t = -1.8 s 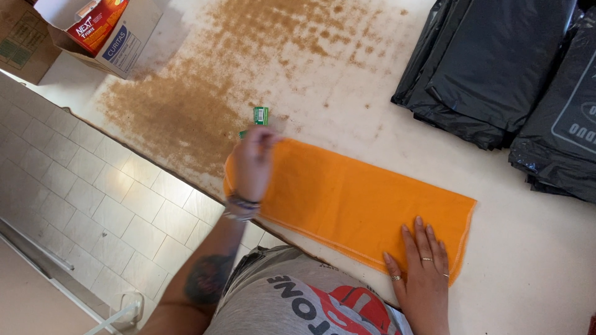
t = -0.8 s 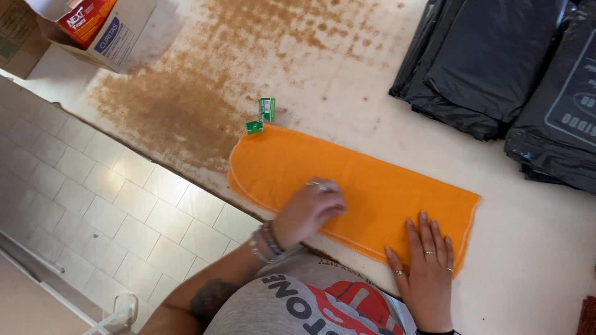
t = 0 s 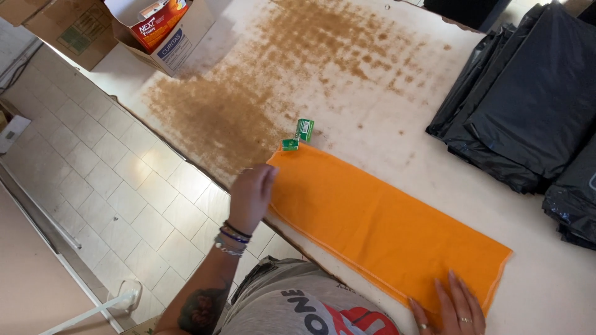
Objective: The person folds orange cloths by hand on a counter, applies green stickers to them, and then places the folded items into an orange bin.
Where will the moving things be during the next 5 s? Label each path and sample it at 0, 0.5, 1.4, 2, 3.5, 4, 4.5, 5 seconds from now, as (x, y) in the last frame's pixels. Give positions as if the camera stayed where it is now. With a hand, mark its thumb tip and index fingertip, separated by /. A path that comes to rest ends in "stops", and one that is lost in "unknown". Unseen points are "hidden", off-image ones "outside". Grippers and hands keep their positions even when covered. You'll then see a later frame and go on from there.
light orange cloth with green tag: (384, 231) (384, 231) (382, 234) (430, 273) (443, 270) (447, 265) (438, 269) (466, 276)
left hand: (278, 172)/(277, 176) (304, 139)/(303, 128) (314, 150)/(319, 146) (405, 218)/(393, 221) (492, 227)/(485, 221) (494, 226)/(485, 230) (488, 235)/(473, 220) (451, 229)/(427, 219)
right hand: (414, 295)/(438, 282) (426, 305)/(443, 288) (428, 306)/(445, 287) (492, 312)/(449, 271) (496, 249)/(486, 248) (495, 272)/(483, 255) (488, 281)/(508, 290) (521, 290)/(527, 300)

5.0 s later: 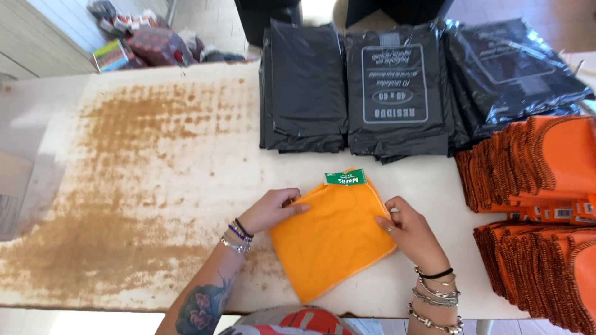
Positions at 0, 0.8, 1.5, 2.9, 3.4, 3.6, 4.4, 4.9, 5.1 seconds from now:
light orange cloth with green tag: (331, 236) (335, 280) (331, 279) outside outside (545, 272) (561, 256) (591, 238) outside
left hand: (309, 208)/(295, 211) (268, 284)/(285, 266) (301, 269)/(296, 248) outside outside/(575, 242) (561, 257)/(530, 258) outside outside outside
right hand: (379, 217)/(386, 221) (347, 280)/(349, 271) (356, 287)/(366, 279) outside outside outside outside outside outside

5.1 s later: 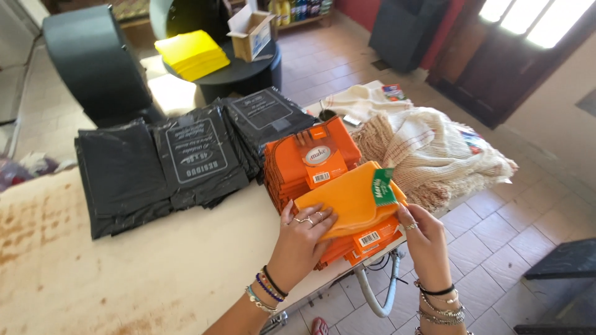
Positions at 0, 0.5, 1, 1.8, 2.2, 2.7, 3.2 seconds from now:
light orange cloth with green tag: (349, 201) (384, 198) (443, 284) (226, 278) (226, 278) (226, 278) hidden
dark orange cloth pack with 'make' label: (365, 238) (365, 238) (365, 238) (365, 238) (350, 216) (493, 307) outside
left hand: (332, 236)/(337, 215) (383, 250)/(401, 223) (411, 281)/(399, 254) (220, 281)/(210, 277) (321, 261)/(321, 269) (424, 268)/(434, 262) (575, 303)/(577, 308)
right hand: (400, 208)/(389, 213) (414, 212)/(414, 205) (500, 277)/(483, 265) (402, 210)/(407, 210) (398, 217)/(405, 211) outside/(533, 306) outside

